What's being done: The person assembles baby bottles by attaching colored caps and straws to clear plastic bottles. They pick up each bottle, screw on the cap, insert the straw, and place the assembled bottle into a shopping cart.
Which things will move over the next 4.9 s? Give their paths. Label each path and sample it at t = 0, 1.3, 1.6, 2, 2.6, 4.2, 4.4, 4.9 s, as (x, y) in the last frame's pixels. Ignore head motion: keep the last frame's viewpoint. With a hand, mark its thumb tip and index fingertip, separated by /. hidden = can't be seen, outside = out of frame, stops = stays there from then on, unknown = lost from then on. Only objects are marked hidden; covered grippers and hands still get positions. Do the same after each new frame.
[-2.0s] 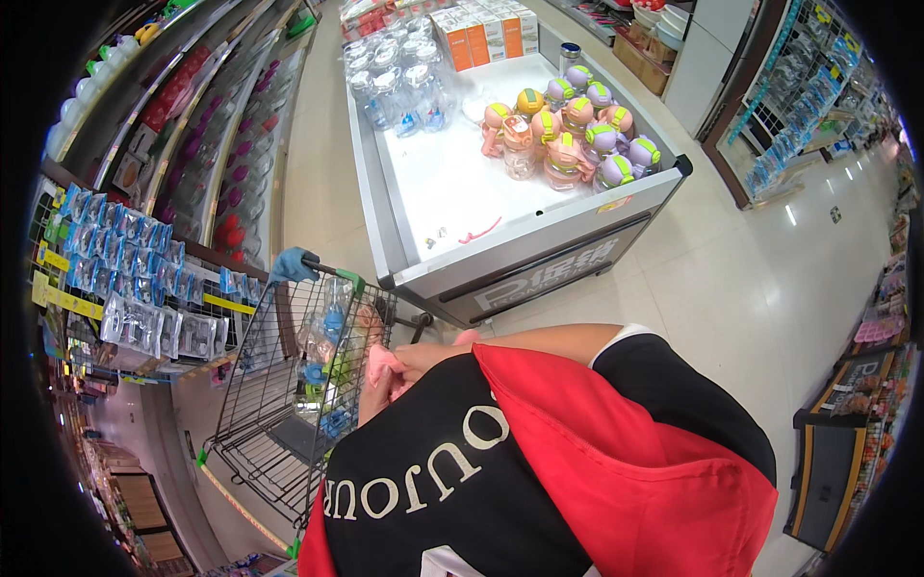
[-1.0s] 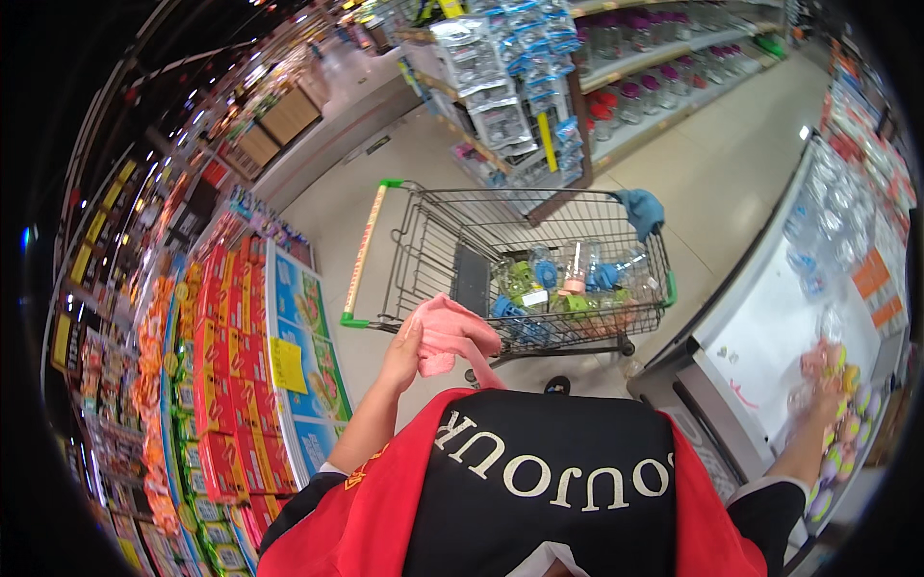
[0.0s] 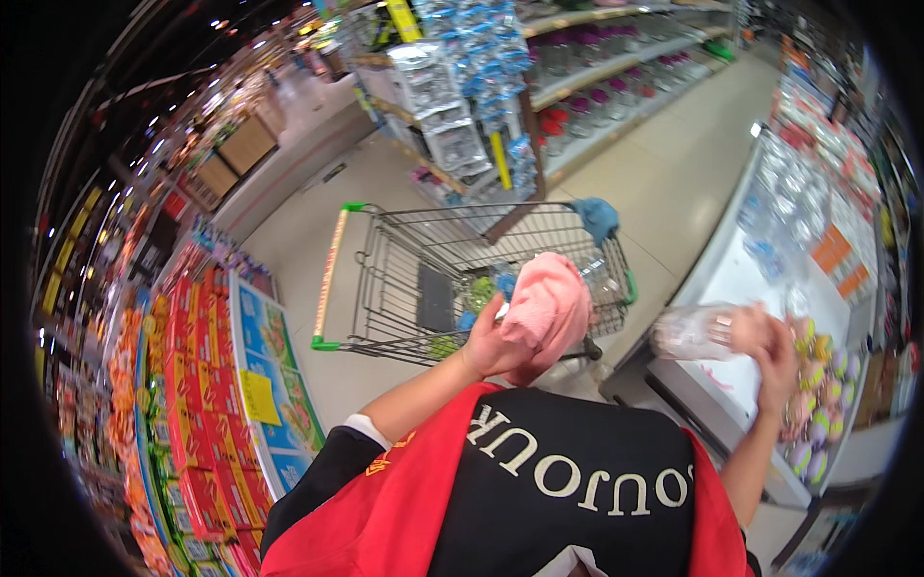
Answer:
pink cloth: (547, 309) (642, 315) (619, 332) (665, 336) (577, 322) (481, 208) (465, 228) (461, 268)
slim clear bottle with peach cap: (710, 332) (698, 402) (701, 390) (714, 401) (641, 378) (541, 224) (576, 229) (574, 264)
left hand: (498, 295)/(548, 295) (608, 305)/(631, 294) (597, 300)/(614, 298) (604, 313)/(628, 303) (553, 281)/(576, 277) (519, 233)/(531, 212) (482, 225)/(483, 210) (480, 288)/(471, 263)
right hand: (752, 349)/(768, 318) (680, 363)/(653, 365) (678, 376)/(695, 350) (701, 368)/(654, 372) (654, 382)/(656, 359) (613, 273)/(580, 270) (605, 262)/(617, 257) (570, 294)/(586, 266)

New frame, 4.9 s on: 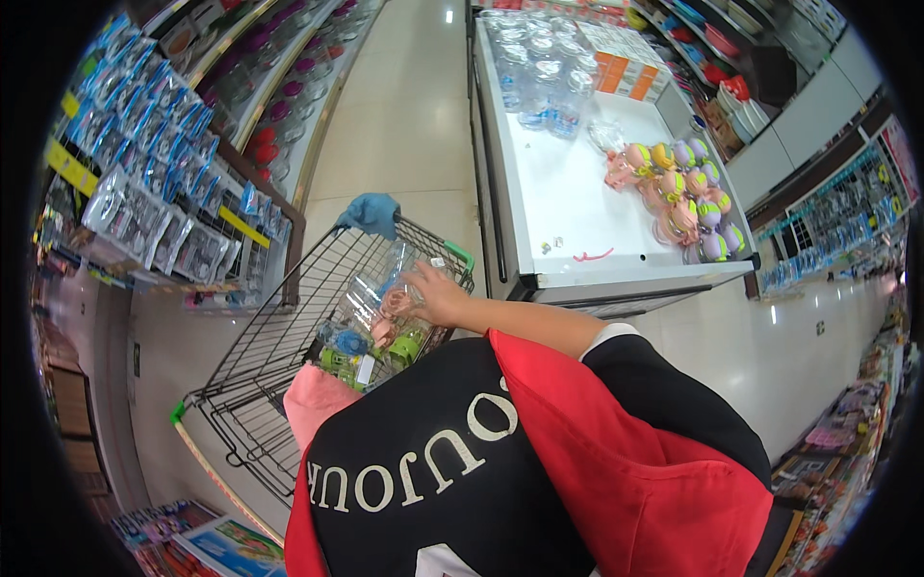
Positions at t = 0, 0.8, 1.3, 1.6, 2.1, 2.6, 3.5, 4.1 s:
pink cloth: (315, 401) (515, 194) (536, 245) (644, 216) stops
wide clear bottle with pink band and strap: (673, 228) (670, 229) (650, 186) (632, 168) (616, 161) (640, 165) (668, 163) (637, 188)
pink domed cap with green latch: (686, 213) (682, 213) (690, 181) (686, 159) (672, 147) (692, 148) (706, 148) (682, 168)
left hand: (344, 393)/(313, 378) (542, 203)/(541, 169) (517, 229)/(502, 225) (647, 159)/(598, 146) (659, 201)/(583, 113) (656, 223)/(624, 115) unknown
right hand: (414, 312)/(406, 276) (664, 215)/(690, 208) (688, 195)/(685, 167) (679, 197)/(683, 137) (691, 170)/(648, 140) (720, 177)/(678, 129) (718, 187)/(704, 133) (692, 155)/(651, 154)

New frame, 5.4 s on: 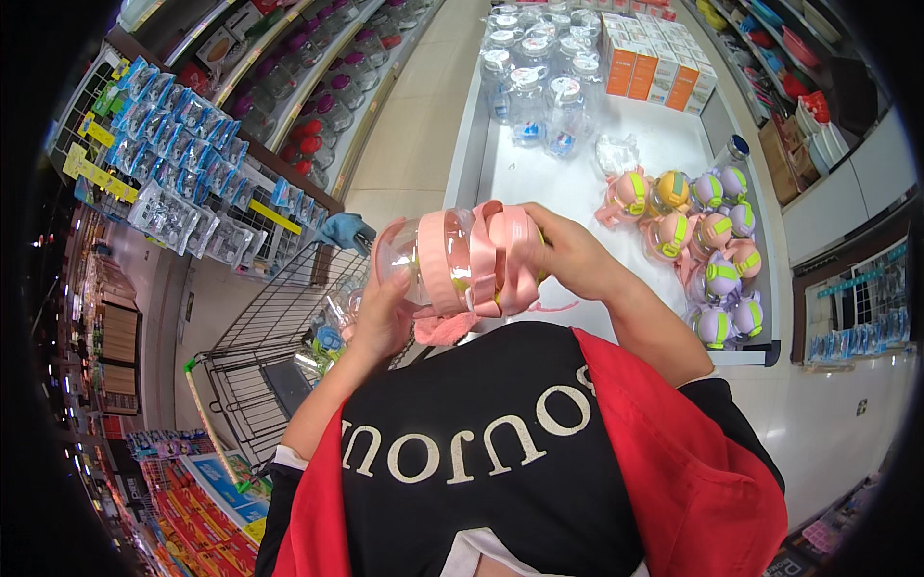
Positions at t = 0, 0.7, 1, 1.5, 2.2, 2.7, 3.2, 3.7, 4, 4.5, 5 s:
wide clear bottle with pink band and strap: (440, 263) (440, 257) (417, 270) (393, 247) (400, 262) (407, 287) (412, 305) (368, 265) (381, 262) (362, 256) (254, 232)
pink domed cap with green latch: (520, 254) (509, 295) (505, 313) stops
left hand: (390, 261)/(410, 227) (369, 245)/(442, 240) (349, 247)/(422, 234) (323, 232)/(382, 214) (330, 252)/(393, 229) (351, 307)/(382, 240) (363, 332)/(383, 241) (310, 272)/(376, 236) (319, 275)/(386, 245) (304, 266)/(378, 228) (228, 261)/(264, 209)
right hand: (515, 273)/(502, 215) (501, 283)/(494, 223) (520, 263)/(516, 249) (484, 337)/(443, 294) (644, 153)/(624, 160) (477, 296)/(453, 202) (477, 351)/(458, 254) (532, 226)/(510, 183) (513, 239)/(497, 191) (445, 325)/(418, 261) (466, 298)/(455, 295)

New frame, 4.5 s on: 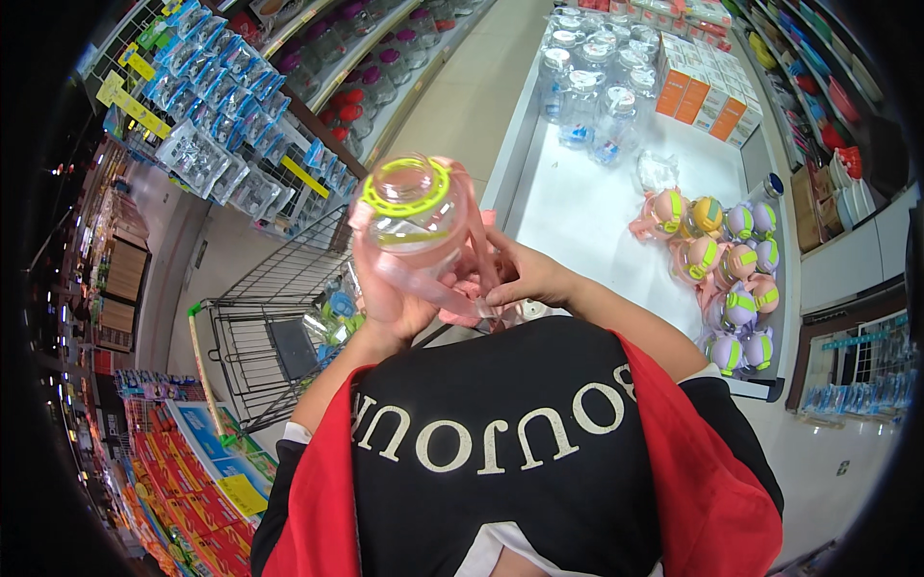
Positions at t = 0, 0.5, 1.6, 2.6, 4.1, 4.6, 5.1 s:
wide clear bottle with pink band and strap: (411, 219) (299, 177) (467, 245) (442, 250) (457, 247) (470, 255) (466, 257)
left hand: (349, 219)/(432, 194) (266, 202)/(315, 156) (396, 228)/(475, 229) (382, 239)/(463, 231) (398, 232)/(471, 232) (410, 233)/(474, 239) (404, 237)/(472, 239)
right hand: (484, 302)/(462, 236) (507, 279)/(494, 275) (553, 146)/(532, 154) (563, 166)/(505, 169) (509, 251)/(492, 221) (525, 229)/(514, 211) (507, 244)/(500, 218)

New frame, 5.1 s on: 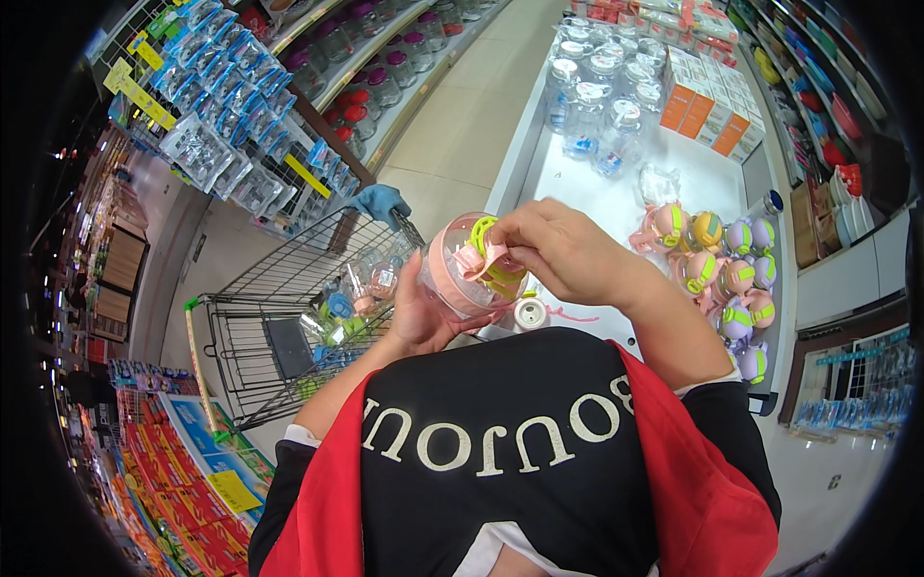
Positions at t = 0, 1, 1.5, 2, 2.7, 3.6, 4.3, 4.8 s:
wide clear bottle with pink band and strap: (469, 265) (459, 265) (457, 264) (458, 264) (389, 276) (430, 270) (439, 283) (449, 292)
pink domed cap with green latch: (530, 312) (530, 312) (530, 312) (530, 312) (527, 317) (500, 254) (499, 269) (510, 263)
left hand: (409, 243)/(476, 247) (399, 242)/(472, 249) (398, 238)/(475, 238) (398, 245)/(464, 234) (336, 277)/(387, 261) (422, 290)/(390, 229) (423, 283)/(409, 251) (404, 269)/(443, 273)
right hand: (512, 255)/(507, 229) (530, 275)/(521, 254) (519, 285)/(499, 214) (516, 274)/(508, 259) (537, 341)/(522, 290) (500, 286)/(482, 220) (502, 294)/(478, 238) (515, 291)/(506, 219)

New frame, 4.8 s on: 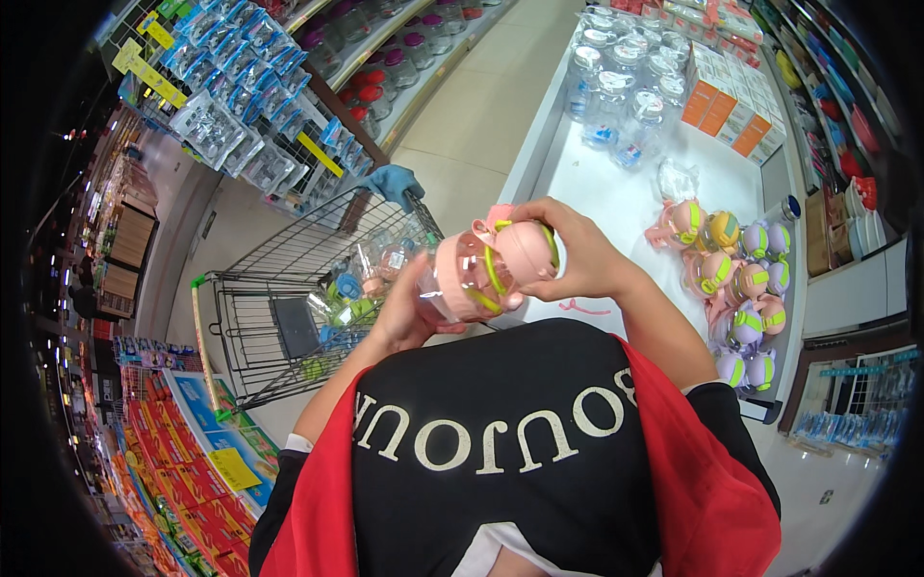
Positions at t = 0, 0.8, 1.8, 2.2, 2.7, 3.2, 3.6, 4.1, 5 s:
wide clear bottle with pink band and strap: (462, 278) (447, 262) (425, 256) (411, 243) (407, 256) (408, 249) (361, 239) (400, 246) (456, 273)
pink domed cap with green latch: (527, 252) (598, 303) (598, 303) (598, 303) (598, 303) (598, 303) (598, 303) (592, 299) (534, 255)
left hand: (417, 253)/(456, 258) (408, 268)/(418, 241) (379, 263)/(410, 242) (381, 272)/(383, 232) (390, 299)/(371, 226) (403, 310)/(346, 226) (307, 270)/(350, 202) (330, 264)/(377, 217) (458, 330)/(400, 220)
right hand: (531, 281)/(525, 206) (536, 262)/(532, 244) (611, 229)/(585, 230) (585, 266)/(575, 242) (538, 254)/(517, 223) (537, 261)/(523, 206) (583, 218)/(560, 214) (588, 322)/(591, 284) (537, 272)/(523, 222)

